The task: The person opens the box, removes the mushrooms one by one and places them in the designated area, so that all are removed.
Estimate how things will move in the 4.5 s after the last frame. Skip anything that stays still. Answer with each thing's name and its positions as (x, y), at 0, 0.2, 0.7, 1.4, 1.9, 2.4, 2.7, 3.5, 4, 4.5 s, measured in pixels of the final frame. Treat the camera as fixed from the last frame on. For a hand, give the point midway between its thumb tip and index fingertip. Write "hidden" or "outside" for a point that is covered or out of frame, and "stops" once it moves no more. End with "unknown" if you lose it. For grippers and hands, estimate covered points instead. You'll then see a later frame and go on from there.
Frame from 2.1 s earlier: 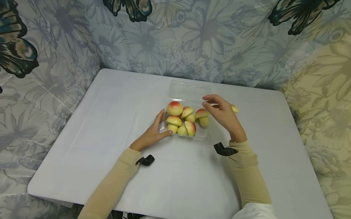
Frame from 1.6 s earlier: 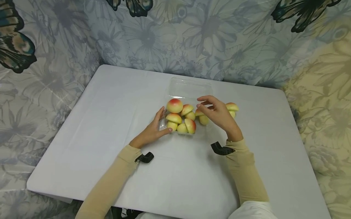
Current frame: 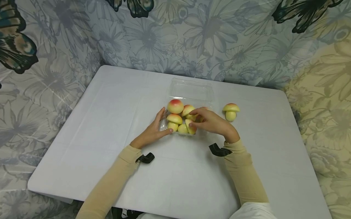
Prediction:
right hand: (195, 120) (194, 121) (194, 126) stops

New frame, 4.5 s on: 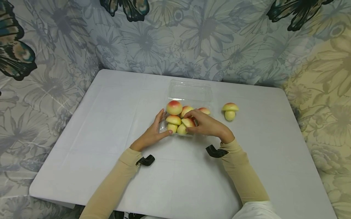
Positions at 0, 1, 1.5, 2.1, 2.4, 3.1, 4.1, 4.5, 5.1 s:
yellow toy mushroom with red-tipped cap: (186, 126) (187, 124) (186, 123) (188, 121) (189, 120) (189, 118) (194, 115) (198, 113) (204, 110)
right hand: (191, 125) (190, 122) (190, 120) (192, 117) (192, 116) (192, 114) (199, 111) (202, 109) (209, 106)

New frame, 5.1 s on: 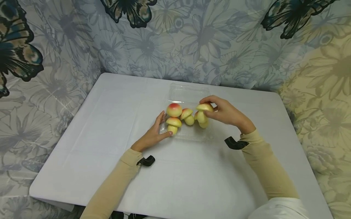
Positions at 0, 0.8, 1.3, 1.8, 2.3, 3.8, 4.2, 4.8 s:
yellow toy mushroom with red-tipped cap: (203, 112) (213, 107) (217, 106) (222, 105) (228, 104) (246, 102) (248, 103) (250, 105)
right hand: (207, 108) (217, 103) (221, 102) (226, 101) (231, 100) (249, 95) (252, 98) (252, 100)

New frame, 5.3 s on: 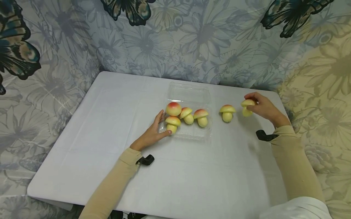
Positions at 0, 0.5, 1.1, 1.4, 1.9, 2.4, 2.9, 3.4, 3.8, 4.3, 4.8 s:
yellow toy mushroom with red-tipped cap: (248, 107) (248, 109) (246, 111) (245, 113) (244, 113) (244, 114) (244, 114) (253, 118) stops
right hand: (251, 101) (249, 104) (248, 106) (247, 107) (246, 109) (246, 109) (245, 110) (246, 104) (244, 96) (240, 92) (243, 90)

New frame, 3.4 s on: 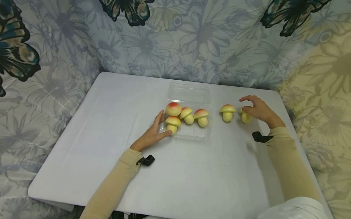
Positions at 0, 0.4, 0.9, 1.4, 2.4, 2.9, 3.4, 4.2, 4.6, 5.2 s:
yellow toy mushroom with red-tipped cap: (247, 116) (247, 116) (247, 116) (247, 116) (258, 123) (249, 115) (243, 113) stops
right hand: (246, 104) (244, 96) (240, 91) (242, 90) (261, 111) (252, 108) (246, 107) (250, 104) (246, 94) (234, 88)

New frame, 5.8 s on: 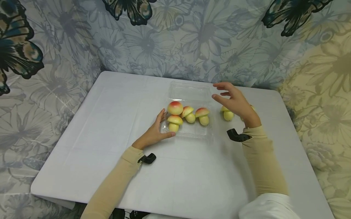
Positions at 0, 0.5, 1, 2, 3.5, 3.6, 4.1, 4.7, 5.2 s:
right hand: (219, 90) (206, 95) (196, 100) (182, 112) (180, 122) stops

